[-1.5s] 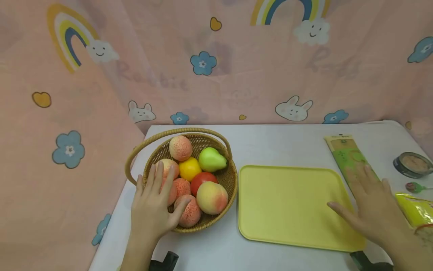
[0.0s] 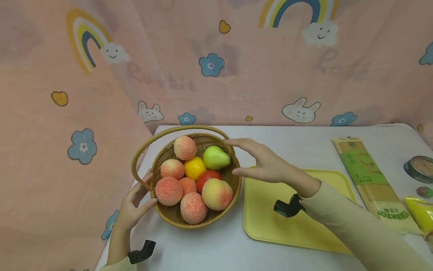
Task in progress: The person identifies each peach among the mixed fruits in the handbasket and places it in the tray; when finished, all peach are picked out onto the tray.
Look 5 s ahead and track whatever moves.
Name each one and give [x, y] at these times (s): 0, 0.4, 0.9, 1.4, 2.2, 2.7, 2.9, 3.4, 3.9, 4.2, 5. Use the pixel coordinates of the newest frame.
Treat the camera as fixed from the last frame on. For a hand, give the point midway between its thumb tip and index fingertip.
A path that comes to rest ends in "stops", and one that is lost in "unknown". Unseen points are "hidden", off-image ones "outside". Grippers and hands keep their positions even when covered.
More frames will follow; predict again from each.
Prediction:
speckled pink peach: [185, 148] [185, 148] [185, 148] [185, 148] [184, 147] [185, 147] [185, 148] [186, 148] [183, 149] [181, 152] [231, 171]
right hand: [234, 158] [232, 157] [218, 158] [194, 147] [191, 145] [190, 146] [191, 146] [191, 145] [188, 147] [186, 148] [239, 167]

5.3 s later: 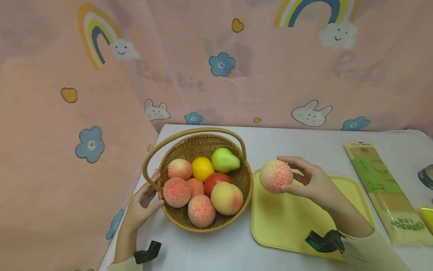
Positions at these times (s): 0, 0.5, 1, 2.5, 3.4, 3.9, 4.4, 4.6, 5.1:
right hand: [283, 172] [283, 177] [281, 175] [282, 175] [271, 170] [219, 172] [182, 177] [180, 180] [181, 188]

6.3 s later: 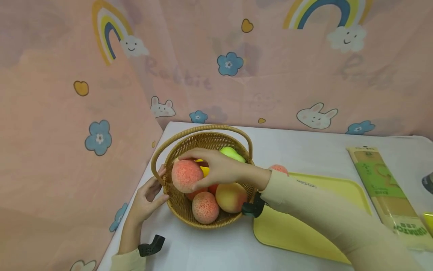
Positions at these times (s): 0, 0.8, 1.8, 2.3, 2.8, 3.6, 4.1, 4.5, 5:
speckled pink peach: [187, 176] [281, 180] [311, 181] [312, 181] stops
right hand: [192, 173] [287, 178] [316, 178] [319, 178] [321, 172] [256, 184] [240, 192] [238, 194] [237, 197]

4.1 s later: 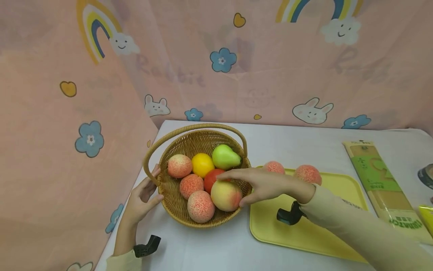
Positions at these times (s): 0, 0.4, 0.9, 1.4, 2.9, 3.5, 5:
large yellow peach with red blush: [226, 195] [226, 195] [227, 197] [227, 196] [276, 179] [336, 178] [344, 185]
right hand: [234, 190] [232, 193] [231, 196] [231, 197] [285, 174] [347, 174] [352, 180]

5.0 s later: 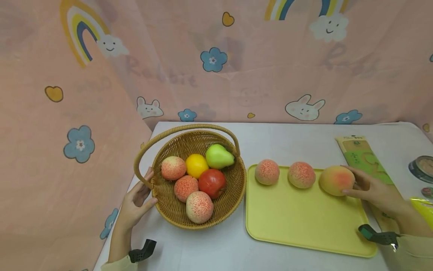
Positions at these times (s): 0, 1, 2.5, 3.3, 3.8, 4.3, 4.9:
speckled cream and pink peach: [173, 169] [173, 169] [173, 169] [173, 167] [171, 168] [169, 164] [202, 174]
right hand: [345, 175] [324, 173] [182, 159] [182, 164] [179, 166] [175, 162] [208, 171]

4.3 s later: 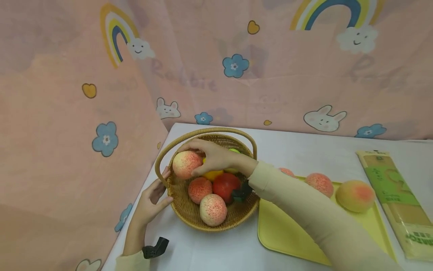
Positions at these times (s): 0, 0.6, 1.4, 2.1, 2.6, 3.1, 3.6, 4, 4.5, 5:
speckled cream and pink peach: [187, 164] [222, 176] [292, 210] [291, 220] [287, 218] [283, 219] [283, 219] [283, 219] [283, 219] hidden
right hand: [191, 163] [225, 174] [292, 208] [287, 218] [284, 213] [287, 207] [273, 195] [238, 193] [220, 198] [219, 204]

